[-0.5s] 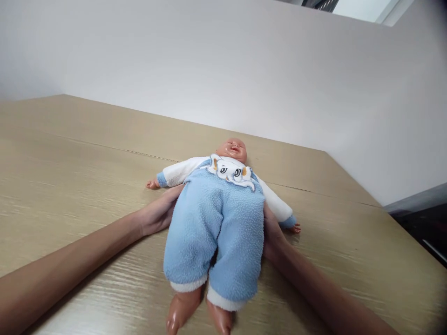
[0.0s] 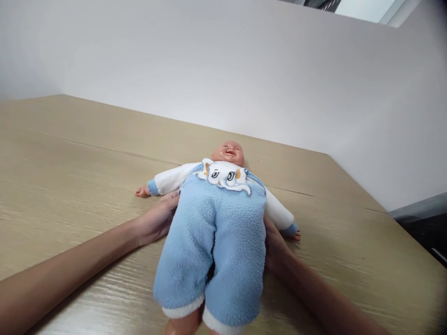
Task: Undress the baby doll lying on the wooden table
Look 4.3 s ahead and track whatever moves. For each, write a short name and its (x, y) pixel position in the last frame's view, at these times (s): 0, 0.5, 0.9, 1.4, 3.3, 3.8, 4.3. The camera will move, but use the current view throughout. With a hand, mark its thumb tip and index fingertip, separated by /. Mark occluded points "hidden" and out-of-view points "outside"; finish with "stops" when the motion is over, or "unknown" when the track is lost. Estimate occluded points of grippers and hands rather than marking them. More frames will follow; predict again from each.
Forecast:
left hand: (196, 195)/(199, 193) (183, 191)/(200, 183) (185, 190)/(197, 182) (196, 175)/(193, 184) (185, 198)/(195, 192) (189, 191)/(187, 193) (185, 183)/(195, 180)

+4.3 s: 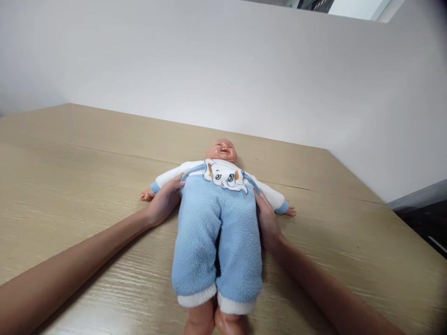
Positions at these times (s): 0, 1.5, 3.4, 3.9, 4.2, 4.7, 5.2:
left hand: (188, 182)/(197, 179) (182, 171)/(183, 172) (182, 160)/(180, 166) (194, 158)/(191, 163) (204, 155)/(199, 161) (206, 160)/(204, 163) (205, 161)/(201, 166)
right hand: (252, 189)/(242, 185) (208, 143)/(199, 142) (199, 168)/(206, 169) (206, 163)/(214, 166) (207, 162)/(214, 165) (212, 159)/(219, 163) (215, 159)/(222, 163)

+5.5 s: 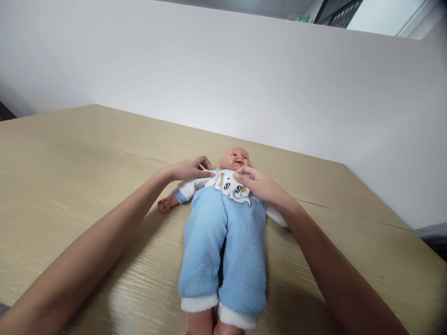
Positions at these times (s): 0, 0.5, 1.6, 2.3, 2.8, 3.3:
left hand: (217, 176)/(211, 169) (211, 201)/(201, 193) (216, 182)/(208, 182) (265, 197)/(258, 192) (272, 198)/(269, 193) (274, 183)/(259, 188)
right hand: (230, 175)/(236, 179) (232, 183)/(235, 189) (263, 202)/(265, 190) (293, 211)/(300, 208) (269, 195)/(266, 196) (268, 195)/(265, 200)

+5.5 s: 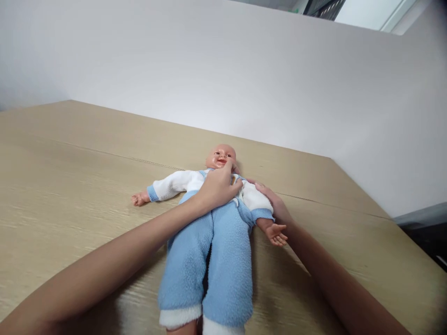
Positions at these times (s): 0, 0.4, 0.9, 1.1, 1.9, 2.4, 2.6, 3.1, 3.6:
left hand: (239, 179)/(238, 174) (241, 181)/(240, 175) (243, 181)/(241, 170) (243, 181)/(240, 169) (253, 186)/(251, 183) (261, 208)/(252, 207) (258, 203)/(247, 204) (260, 204)/(252, 198) (258, 207)/(258, 197)

